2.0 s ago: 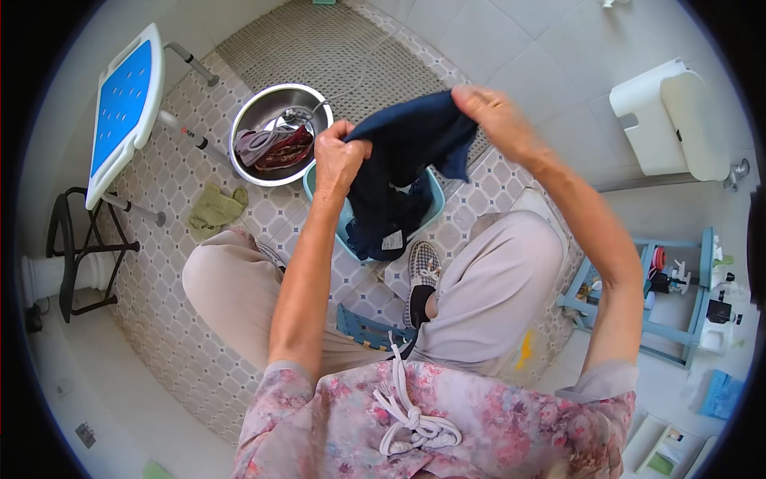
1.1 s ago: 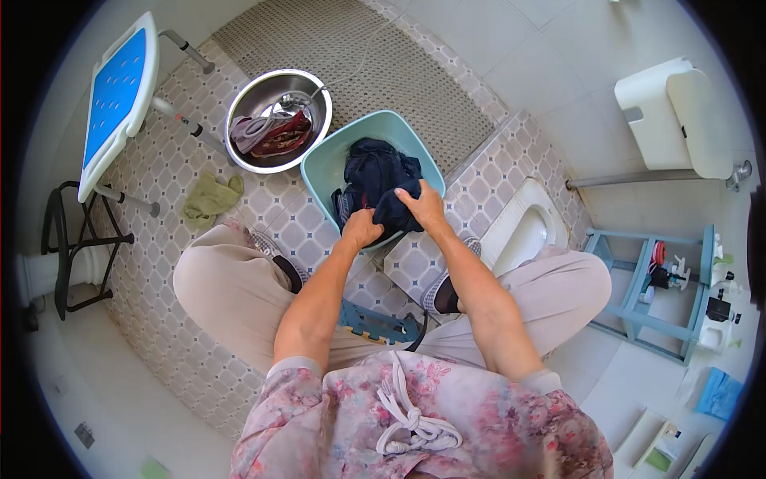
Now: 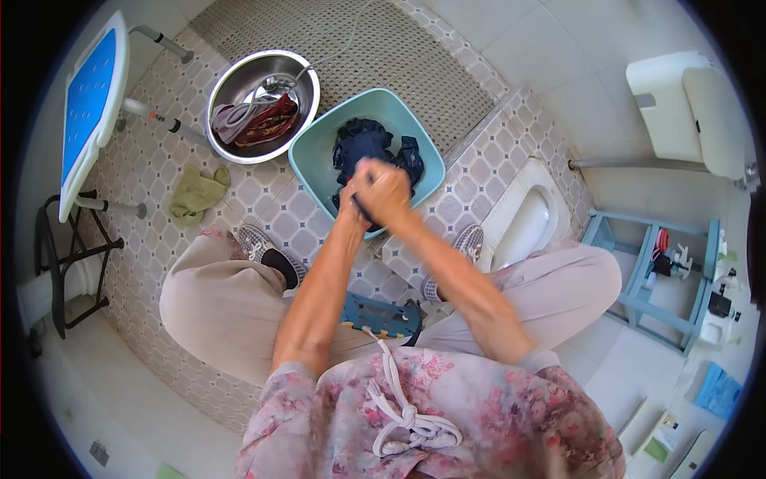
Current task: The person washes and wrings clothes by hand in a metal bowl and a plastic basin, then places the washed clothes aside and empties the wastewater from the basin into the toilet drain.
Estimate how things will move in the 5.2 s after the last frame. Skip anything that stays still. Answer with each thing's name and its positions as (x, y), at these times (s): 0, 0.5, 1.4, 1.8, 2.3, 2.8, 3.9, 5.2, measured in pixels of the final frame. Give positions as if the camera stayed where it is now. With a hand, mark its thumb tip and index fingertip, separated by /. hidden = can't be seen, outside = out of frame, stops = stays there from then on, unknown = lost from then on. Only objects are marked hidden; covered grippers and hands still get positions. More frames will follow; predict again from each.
dark navy garment with red patch: (371, 156) (372, 166) (376, 182) (375, 166) (376, 175) (383, 178) (387, 184) (394, 197)
left hand: (362, 170)/(375, 171) (397, 186)/(385, 189) (336, 163)/(350, 161) (360, 138)/(363, 131) (430, 202)/(416, 180) (337, 163)/(358, 170) (380, 164)/(381, 163) (367, 151)/(379, 159)
right hand: (361, 164)/(366, 175) (410, 150)/(405, 155) (322, 206)/(325, 185) (385, 128)/(388, 128) (395, 171)/(403, 140) (401, 155)/(387, 139) (392, 145)/(395, 139) (373, 138)/(385, 141)

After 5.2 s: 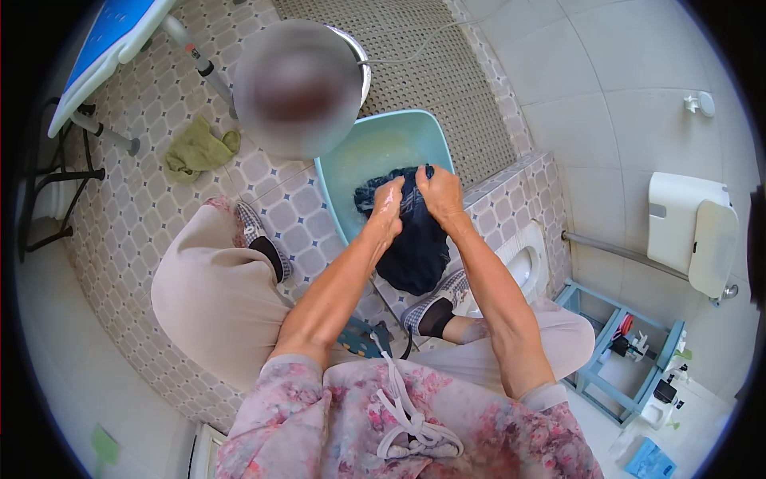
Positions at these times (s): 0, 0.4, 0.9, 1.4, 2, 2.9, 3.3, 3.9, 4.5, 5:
dark navy garment with red patch: (413, 230) (416, 234) (409, 202) (400, 215) (395, 199) (398, 200) (394, 212) (393, 199) (388, 192) (396, 194)
left hand: (401, 175)/(406, 184) (417, 175)/(423, 183) (369, 168)/(335, 155) (379, 168)/(377, 145) (359, 165)/(333, 163) (357, 167)/(363, 157) (368, 162)/(376, 163) (373, 165)/(368, 149) (352, 162)/(343, 156) (364, 161)/(357, 151)
right hand: (416, 167)/(423, 172) (439, 166)/(445, 173) (461, 136)/(466, 131) (385, 170)/(394, 150) (394, 157)/(402, 137) (339, 213)/(345, 190) (385, 149)/(394, 153) (374, 162)/(387, 144) (397, 148)/(407, 144) (345, 196)/(349, 176)

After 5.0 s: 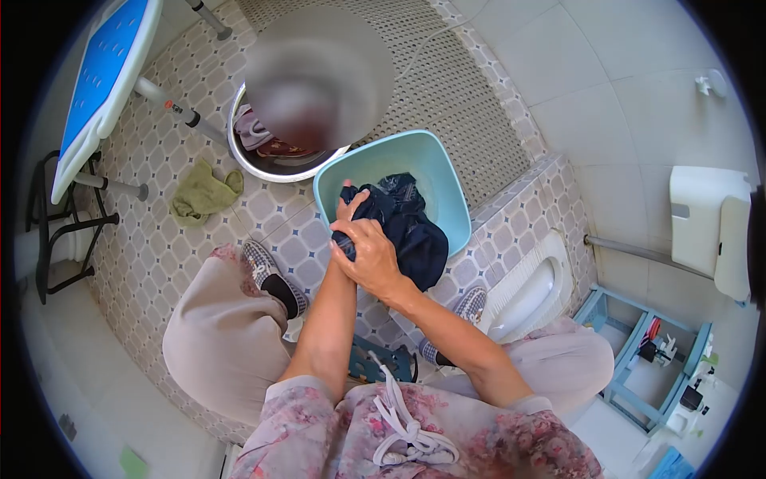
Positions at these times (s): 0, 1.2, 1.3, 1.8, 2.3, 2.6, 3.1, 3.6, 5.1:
dark navy garment with red patch: (399, 228) (421, 227) (430, 231) (400, 238) (393, 224) (396, 234) (373, 243) (380, 221) (404, 246)
left hand: (364, 193)/(357, 182) (413, 225)/(440, 250) (405, 224)/(445, 244) (399, 230)/(407, 225) (444, 242)/(429, 220) (438, 249)/(429, 238) (374, 212)/(393, 213) (404, 214)/(397, 216) (390, 201)/(406, 202)
right hand: (341, 240)/(343, 219) (509, 189)/(522, 185) (508, 205)/(529, 193) (425, 208)/(450, 198) (468, 199)/(474, 185) (431, 222)/(428, 194) (355, 297)/(356, 286) (424, 203)/(428, 208) (427, 262)/(416, 237)

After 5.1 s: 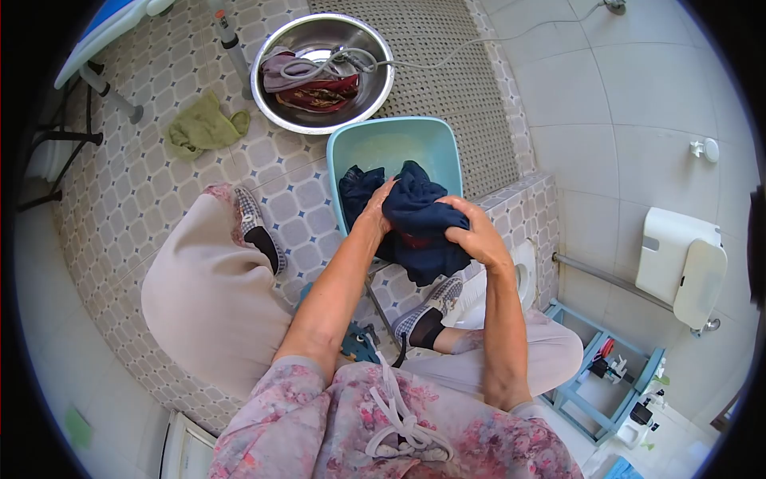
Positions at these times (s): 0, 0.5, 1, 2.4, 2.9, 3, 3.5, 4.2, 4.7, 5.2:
dark navy garment with red patch: (413, 218) (412, 202) (406, 203) (417, 198) (403, 207) (404, 200) (395, 202) (426, 200) (430, 203) (434, 216)
left hand: (402, 174)/(416, 179) (399, 151)/(386, 154) (398, 170)/(378, 149) (390, 156)/(407, 163) (392, 162)/(397, 163) (402, 155)/(386, 152) (389, 160)/(374, 143) (432, 194)/(442, 178) (432, 186)/(446, 158) (433, 199)/(458, 165)
right hand: (444, 233)/(436, 208) (454, 181)/(463, 159) (397, 176)/(404, 156) (375, 215)/(401, 188) (422, 166)/(423, 173) (429, 163)/(432, 166) (392, 167)/(404, 149) (424, 174)/(440, 137) (436, 208)/(436, 183) (436, 215)/(435, 190)

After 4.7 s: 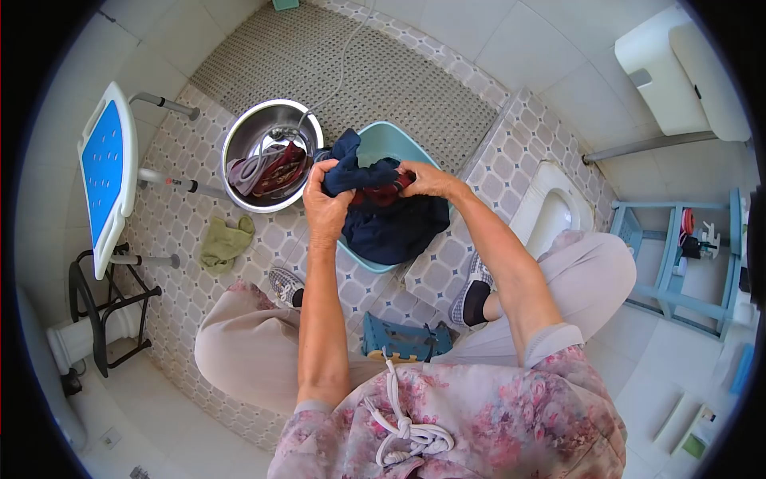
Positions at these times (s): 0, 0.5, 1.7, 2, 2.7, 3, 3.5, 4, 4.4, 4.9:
dark navy garment with red patch: (381, 201) (388, 210) (383, 198) (384, 157) (374, 163) (365, 195) (375, 204) (381, 211) (381, 203) (377, 212)
left hand: (352, 194)/(343, 167) (357, 203)/(356, 165) (361, 157)/(312, 96) (388, 222)/(334, 148) (316, 166)/(306, 154) (323, 169)/(325, 163) (368, 184)/(372, 173) (388, 180)/(391, 145) (344, 171)/(373, 166) (392, 214)/(392, 192)
right hand: (402, 198)/(394, 178) (400, 206)/(391, 185) (399, 127)/(411, 106) outside (500, 43)/(497, 27) (407, 189)/(414, 171) (396, 238)/(391, 159) (399, 217)/(394, 180) (383, 195)/(386, 172) (403, 180)/(408, 180)

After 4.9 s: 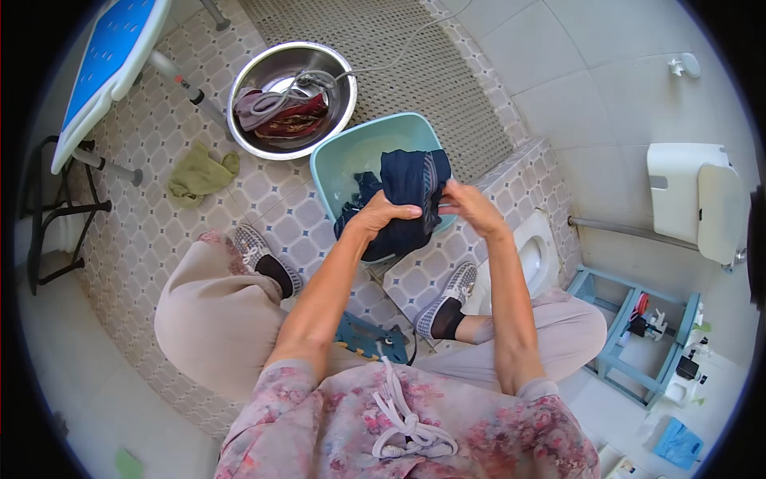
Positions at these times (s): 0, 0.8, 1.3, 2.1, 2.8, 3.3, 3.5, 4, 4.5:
dark navy garment with red patch: (400, 204) (387, 213) (406, 201) (393, 215) (382, 207) (373, 190) (397, 192) (431, 213) (415, 213)
left hand: (423, 213)/(421, 189) (440, 203)/(422, 188) (417, 197)/(429, 188) (456, 217)/(427, 178) (442, 197)/(415, 180) (426, 173)/(403, 166) (442, 201)/(412, 178) (449, 265)/(451, 221) (408, 212)/(409, 194)
right hand: (442, 184)/(436, 184) (399, 166)/(414, 161) (449, 156)/(420, 130) (422, 174)/(414, 176) (449, 154)/(439, 153) (396, 221)/(356, 219) (421, 189)/(390, 185) (444, 199)/(429, 200) (425, 210)/(416, 216)

